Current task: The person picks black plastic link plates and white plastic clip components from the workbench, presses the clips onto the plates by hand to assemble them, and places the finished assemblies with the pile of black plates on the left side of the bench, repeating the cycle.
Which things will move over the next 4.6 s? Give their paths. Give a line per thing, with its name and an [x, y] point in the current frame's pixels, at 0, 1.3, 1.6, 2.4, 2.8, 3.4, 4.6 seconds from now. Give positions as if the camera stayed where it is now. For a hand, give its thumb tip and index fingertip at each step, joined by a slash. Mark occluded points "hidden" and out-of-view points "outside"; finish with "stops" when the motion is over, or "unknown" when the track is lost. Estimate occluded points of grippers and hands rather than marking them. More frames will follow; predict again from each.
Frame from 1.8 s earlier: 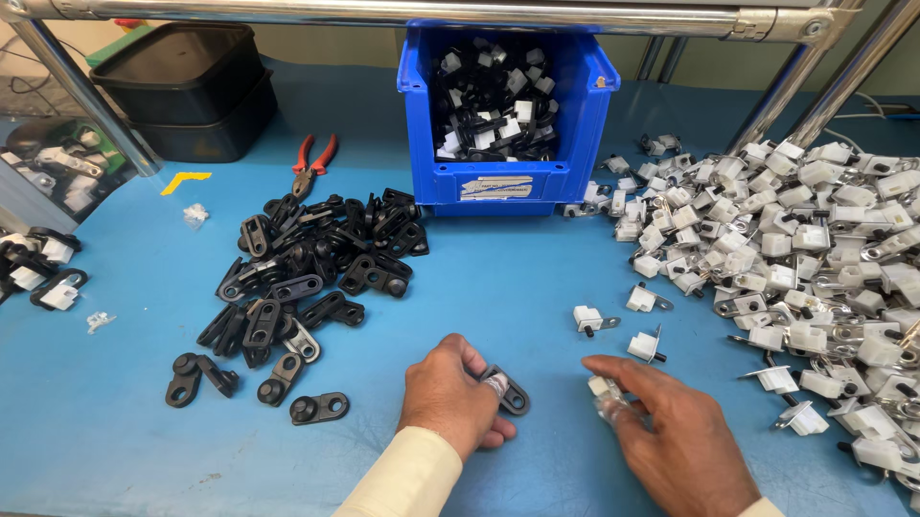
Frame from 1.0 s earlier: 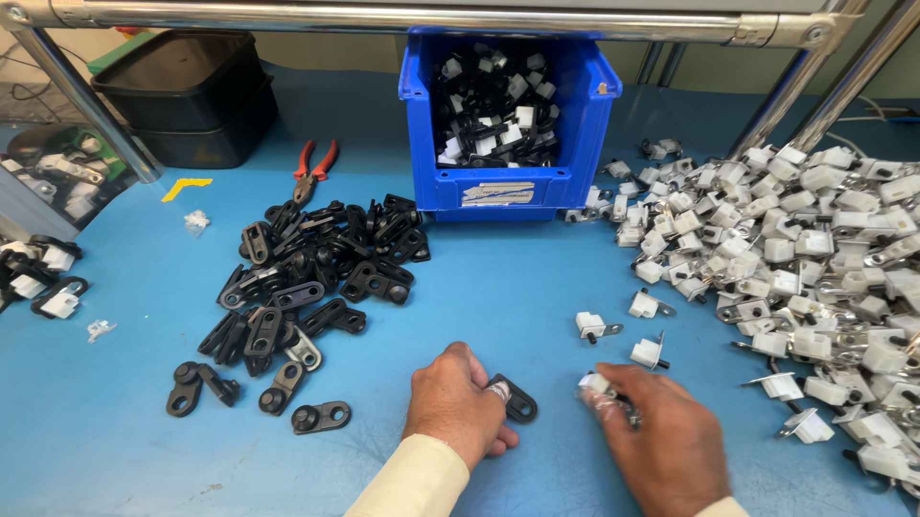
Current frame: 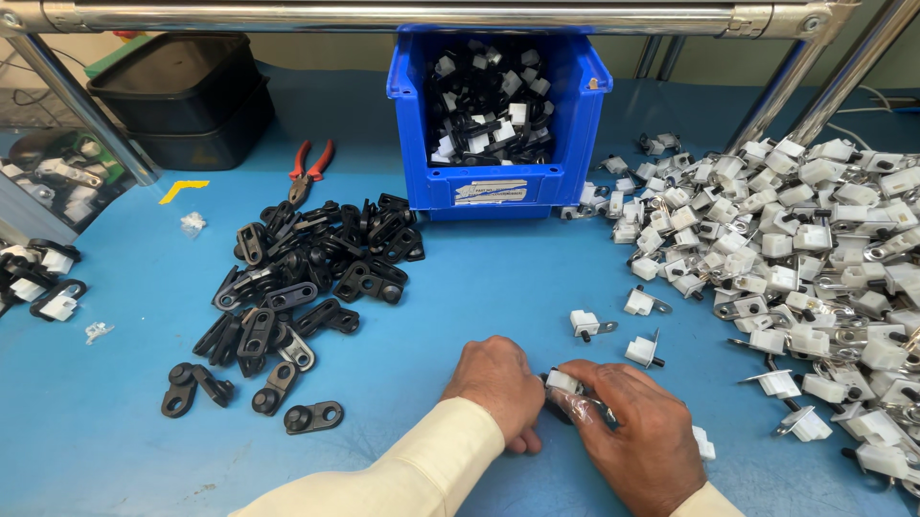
black link plate: [555, 408] [551, 383] [555, 395] [543, 356] [537, 365] [539, 385] [529, 373]
white clip with metal tab: [563, 383] [561, 365] [560, 366] [558, 353] [550, 360] [537, 374] [529, 371]
left hand: [523, 386]/[533, 403] [568, 389]/[535, 409] [553, 377]/[538, 407] [553, 372]/[543, 345] [561, 398]/[538, 341] [541, 395]/[536, 352] [547, 389]/[530, 354]
right hand: [566, 400]/[568, 366] [567, 370]/[550, 349] [566, 372]/[549, 350] [565, 362]/[558, 330] [550, 355]/[553, 353] [553, 363]/[556, 375] [560, 370]/[555, 393]

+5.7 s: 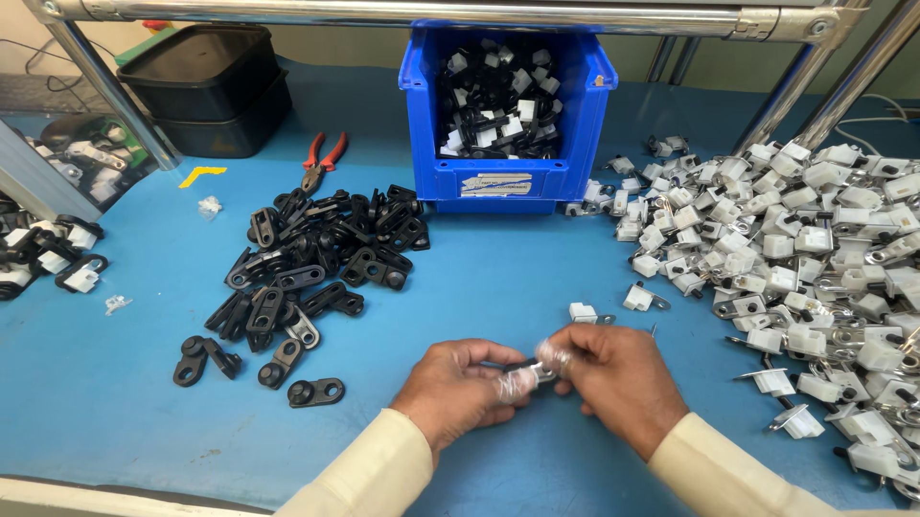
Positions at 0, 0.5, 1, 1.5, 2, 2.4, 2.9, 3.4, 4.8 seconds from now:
black link plate: [530, 373] [545, 367] [540, 356] [532, 346] [525, 343] [522, 343] [530, 340] [534, 391] hidden
white clip with metal tab: [533, 375] [547, 368] [541, 359] [532, 349] [525, 346] [522, 346] [530, 343] [532, 385] hidden
black link plate: [316, 392] [316, 392] [316, 392] [316, 392] [316, 392] [316, 392] [316, 392] [316, 392] [474, 362]
white clip with metal tab: [688, 430] [688, 430] [688, 430] [688, 430] [688, 430] [688, 430] [688, 430] hidden [610, 380]
left hand: [530, 379]/[522, 364] [543, 377]/[535, 372] [541, 364]/[534, 370] [527, 358]/[529, 362] [523, 353]/[524, 360] [519, 348]/[520, 360] [524, 350]/[524, 356] [525, 415]/[515, 396] [473, 341]/[475, 340]
right hand: [545, 351]/[545, 365] [562, 337]/[557, 351] [559, 350]/[552, 361] [550, 340]/[542, 348] [543, 348]/[536, 348] [553, 427]/[535, 367] [567, 347]/[555, 324] [544, 364]/[537, 374] [618, 407]/[611, 362]

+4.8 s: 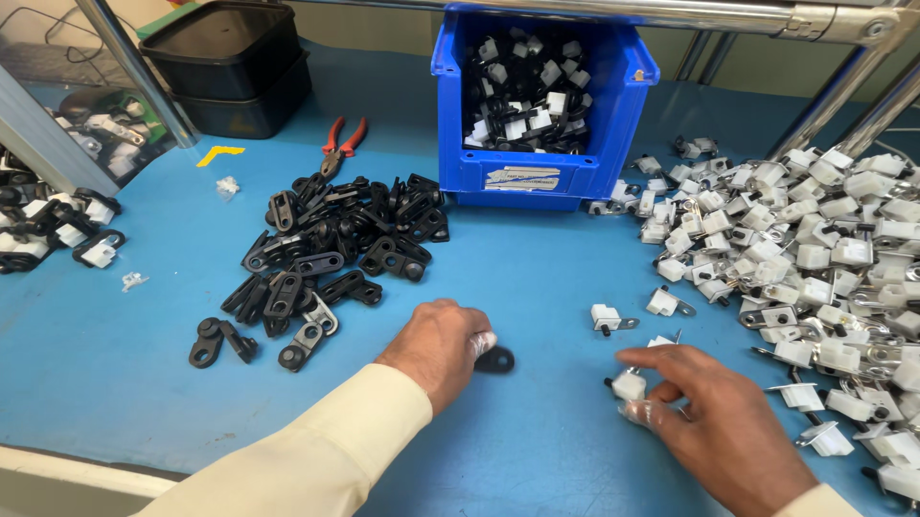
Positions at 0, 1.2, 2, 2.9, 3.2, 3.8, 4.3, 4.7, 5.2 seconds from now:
black link plate: [490, 359] [552, 381] [549, 382] [554, 377] [546, 364] [543, 369] [537, 331] [537, 344] [535, 352]
white clip with metal tab: [628, 385] [551, 344] [556, 361] [552, 349] [550, 345] [551, 343] [552, 326] [552, 338] [533, 341]
left hand: [487, 337]/[488, 336] [521, 370]/[524, 351] [525, 371]/[516, 388] [537, 348]/[508, 354] [550, 367]/[522, 374] [520, 348]/[535, 357] [548, 347]/[534, 316] [543, 365]/[537, 331] [533, 361]/[523, 322]
right hand: [631, 412]/[624, 365] [550, 357]/[552, 336] [560, 375]/[561, 343] [552, 357]/[549, 334] [561, 354]/[543, 328] [551, 351]/[540, 324] [562, 337]/[550, 300] [553, 344]/[548, 320] [551, 326]/[542, 350]

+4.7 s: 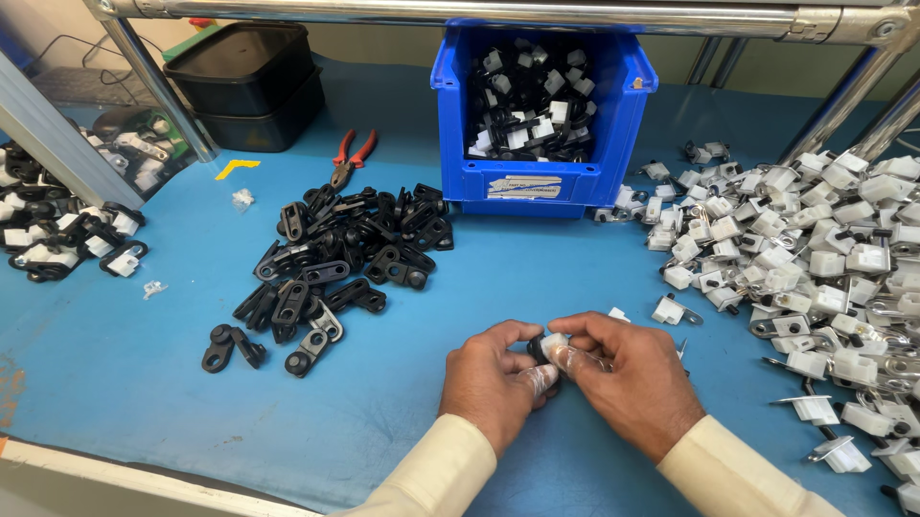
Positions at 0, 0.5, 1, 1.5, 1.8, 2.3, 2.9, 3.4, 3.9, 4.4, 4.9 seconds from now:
black link plate: [540, 352] [539, 360] [539, 372] [542, 379] [536, 370] [535, 370] [533, 364] [546, 374] [535, 340] [551, 350] [553, 372]
white clip with metal tab: [555, 346] [536, 349] [536, 366] [539, 371] [535, 364] [533, 365] [527, 361] [542, 376] [535, 343] [551, 351] [553, 377]
left hand: [550, 374]/[544, 339] [540, 370]/[530, 330] [541, 385]/[532, 350] [546, 392]/[543, 353] [542, 384]/[534, 349] [545, 384]/[529, 349] [543, 371]/[520, 358] [559, 389]/[552, 361] [532, 351]/[540, 354] [543, 360]/[545, 368] [561, 382]/[550, 382]
right hand: [560, 353]/[556, 329] [558, 334]/[549, 358] [557, 356]/[555, 366] [554, 369]/[553, 378] [561, 368]/[553, 386] [560, 369]/[553, 385] [564, 349]/[551, 375] [569, 344]/[558, 360] [563, 347]/[550, 363] [575, 338]/[557, 364] [566, 343]/[562, 370]

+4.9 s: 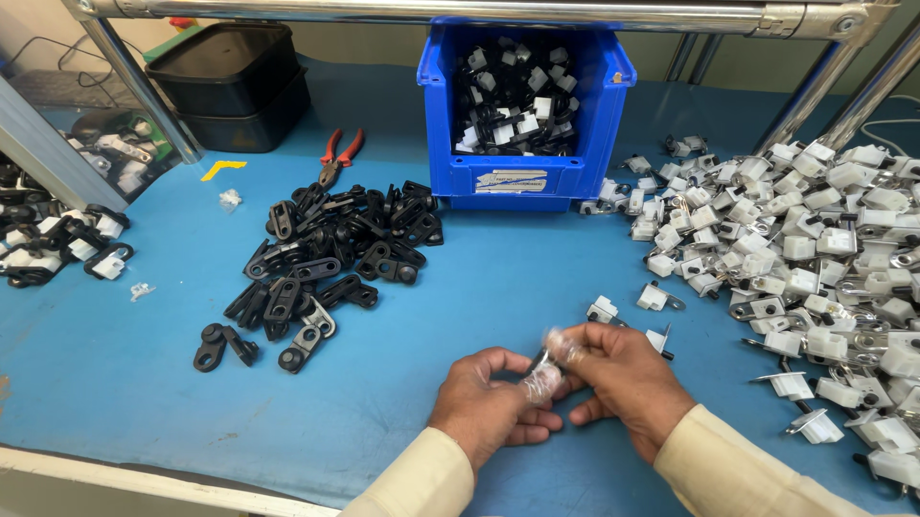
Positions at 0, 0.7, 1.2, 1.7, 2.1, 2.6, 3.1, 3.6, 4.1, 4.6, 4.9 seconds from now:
black link plate: [543, 363] [535, 358] [527, 349] [544, 369] [534, 239] hidden hidden hidden hidden hidden hidden
white clip with metal tab: [543, 368] [538, 360] [526, 352] [548, 369] [531, 237] hidden hidden hidden hidden hidden hidden
black link plate: [361, 294] [361, 294] [361, 294] [361, 294] [361, 294] [367, 298] [440, 313] [457, 343] [487, 376] [500, 382] [515, 379]
white clip with metal tab: [602, 310] [602, 310] [602, 310] [602, 310] [602, 310] [603, 328] [556, 339] [575, 334] stops
left hand: [552, 372]/[541, 373] [540, 362]/[532, 370] [526, 351]/[522, 366] [557, 390]/[539, 372] [484, 379]/[481, 367] [381, 318]/[371, 286] [461, 338]/[433, 318] [462, 363]/[460, 320] [484, 362]/[470, 360] [496, 369]/[480, 370] [504, 367]/[488, 372]
right hand: [555, 335]/[553, 361] [550, 347]/[542, 348] [560, 423]/[523, 372] [575, 354]/[560, 355] [564, 253]/[555, 220] [624, 363]/[610, 336] [581, 338]/[580, 308] [574, 344]/[571, 310] [586, 344]/[589, 305] [582, 335]/[585, 298] [575, 335]/[587, 314]

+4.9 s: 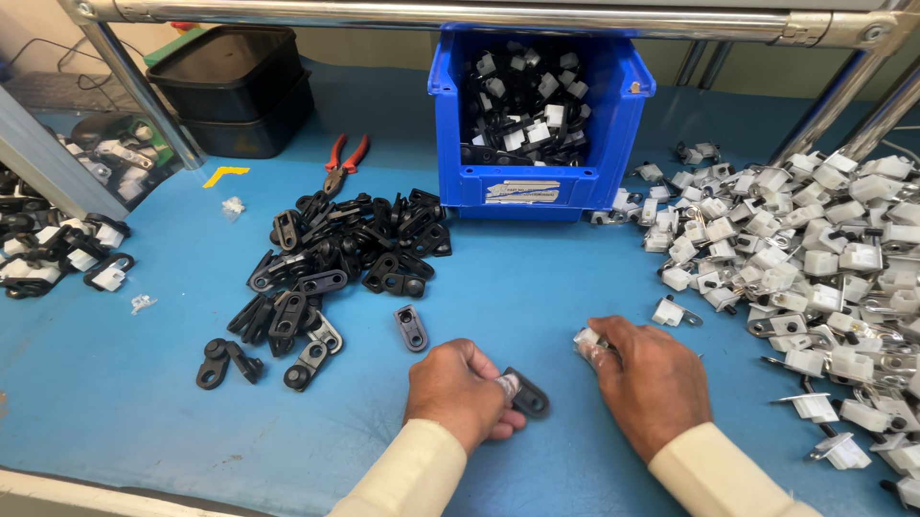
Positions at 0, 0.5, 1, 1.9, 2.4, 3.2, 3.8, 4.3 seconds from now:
black link plate: [526, 395] [551, 392] [544, 395] [546, 386] [547, 383] [535, 363] [529, 371] [542, 390]
white clip with metal tab: [588, 342] [554, 367] [546, 381] [547, 356] [544, 358] [545, 353] [528, 361] [536, 380]
left hand: [513, 379]/[496, 385] [536, 383]/[522, 387] [520, 367]/[526, 384] [536, 374]/[524, 393] [528, 367]/[532, 375] [540, 374]/[539, 338] [532, 386]/[524, 343] [539, 403]/[537, 365]
right hand: [585, 346]/[597, 324] [556, 381]/[561, 345] [547, 393]/[543, 364] [554, 366]/[533, 340] [548, 366]/[539, 335] [559, 366]/[545, 329] [548, 349]/[542, 371] [549, 367]/[553, 380]

